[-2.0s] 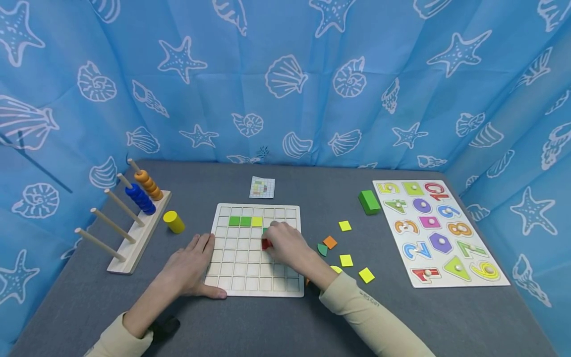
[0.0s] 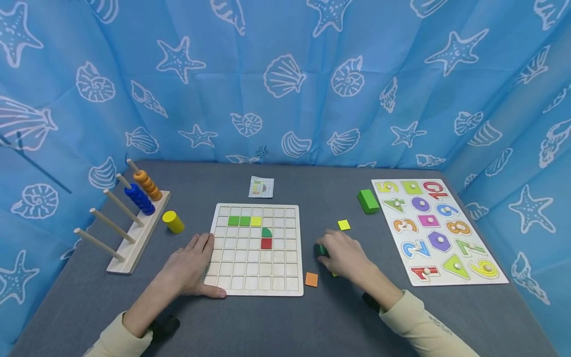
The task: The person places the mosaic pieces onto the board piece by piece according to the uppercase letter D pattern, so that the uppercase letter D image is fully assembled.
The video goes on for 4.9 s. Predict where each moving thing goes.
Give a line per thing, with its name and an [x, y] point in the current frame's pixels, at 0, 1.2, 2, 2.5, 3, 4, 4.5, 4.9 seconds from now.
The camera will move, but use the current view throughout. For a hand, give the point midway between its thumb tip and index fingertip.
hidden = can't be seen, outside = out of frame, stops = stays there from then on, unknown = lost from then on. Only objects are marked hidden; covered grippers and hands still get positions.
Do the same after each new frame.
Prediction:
green quarter-circle tile: [322, 250] [312, 254] [311, 255] [298, 253] [275, 253] [266, 253] stops
right hand: [323, 254] [313, 257] [311, 258] [300, 255] [276, 256] [267, 257] stops

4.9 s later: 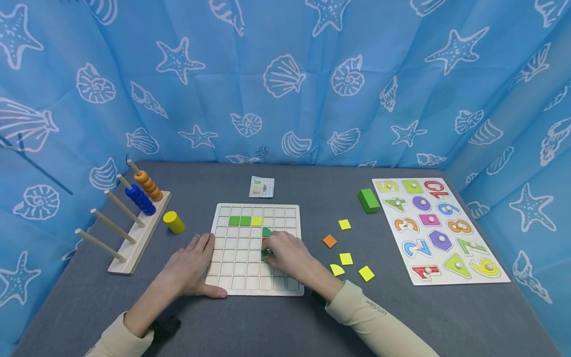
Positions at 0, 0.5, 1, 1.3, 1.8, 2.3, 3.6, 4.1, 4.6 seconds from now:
yellow quarter-circle tile: [337, 270] [337, 270] [337, 270] [337, 270] [338, 275] [334, 284] [333, 284] [331, 282] [317, 276]
right hand: [269, 258] [281, 253] [314, 262] [330, 271] [335, 277] [336, 283] [333, 292] [330, 287] [316, 281]

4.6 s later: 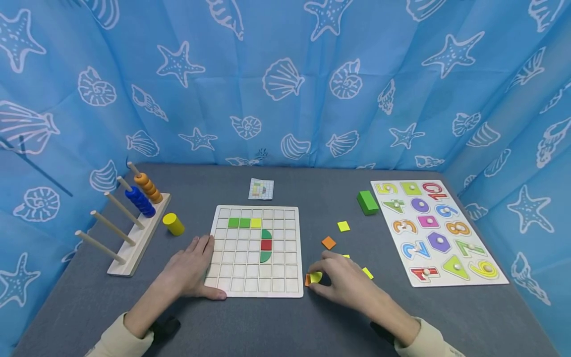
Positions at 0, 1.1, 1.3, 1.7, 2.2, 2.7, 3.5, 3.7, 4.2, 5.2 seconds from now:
yellow quarter-circle tile: [316, 277] [255, 266] [251, 267] stops
right hand: [315, 282] [256, 270] [252, 271] [252, 274] [255, 271] [255, 270] [294, 270] [304, 273] [315, 282] [308, 276]

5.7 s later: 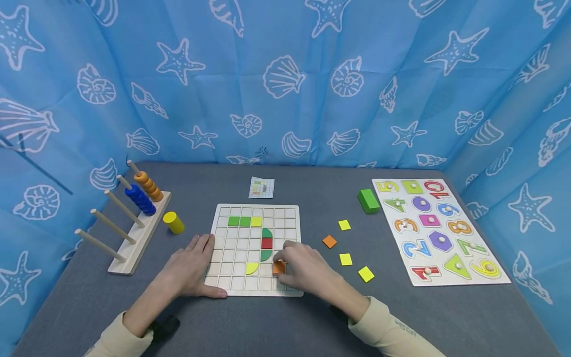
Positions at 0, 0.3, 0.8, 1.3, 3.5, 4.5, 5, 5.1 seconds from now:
orange square tile: [278, 268] [259, 266] [239, 267] stops
orange square tile: [329, 241] [329, 241] [329, 241] [329, 241] [329, 242] [320, 246] stops
right hand: [282, 269] [263, 267] [245, 269] [246, 271] [330, 245] [325, 247] stops

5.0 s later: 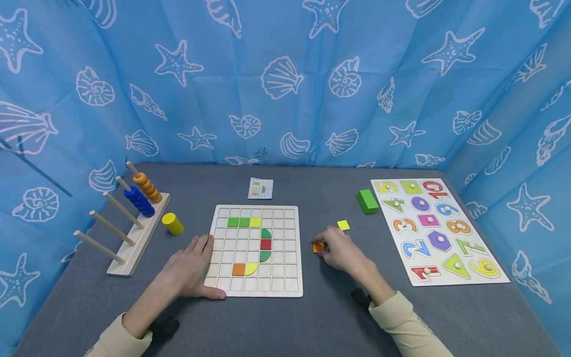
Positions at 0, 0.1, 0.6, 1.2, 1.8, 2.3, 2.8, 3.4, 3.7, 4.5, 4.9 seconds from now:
orange square tile: [318, 247] [317, 247] [311, 243] [289, 242] [256, 246] [233, 258] [224, 268] stops
right hand: [324, 248] [323, 248] [312, 246] [291, 245] [259, 248] [237, 260] [230, 270] [230, 271] [229, 271] [230, 265] [242, 261]

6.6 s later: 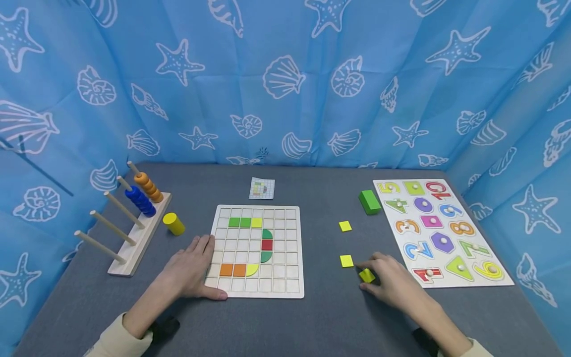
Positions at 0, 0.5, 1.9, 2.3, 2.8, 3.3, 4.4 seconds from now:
yellow square tile: [367, 276] [365, 277] [330, 263] [310, 257] [281, 254] [248, 252] [228, 256]
right hand: [362, 279] [366, 281] [334, 266] [313, 259] [284, 256] [251, 255] [231, 259]

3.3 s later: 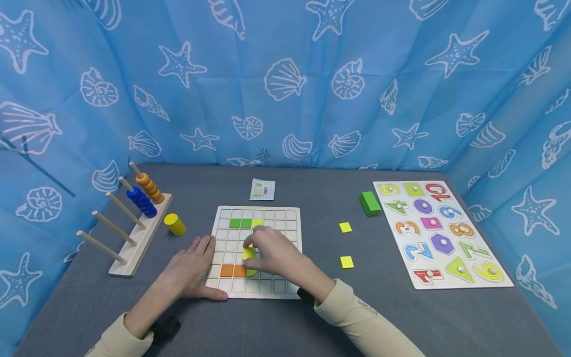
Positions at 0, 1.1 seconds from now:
yellow square tile: [249, 253] [229, 257]
right hand: [252, 255] [232, 259]

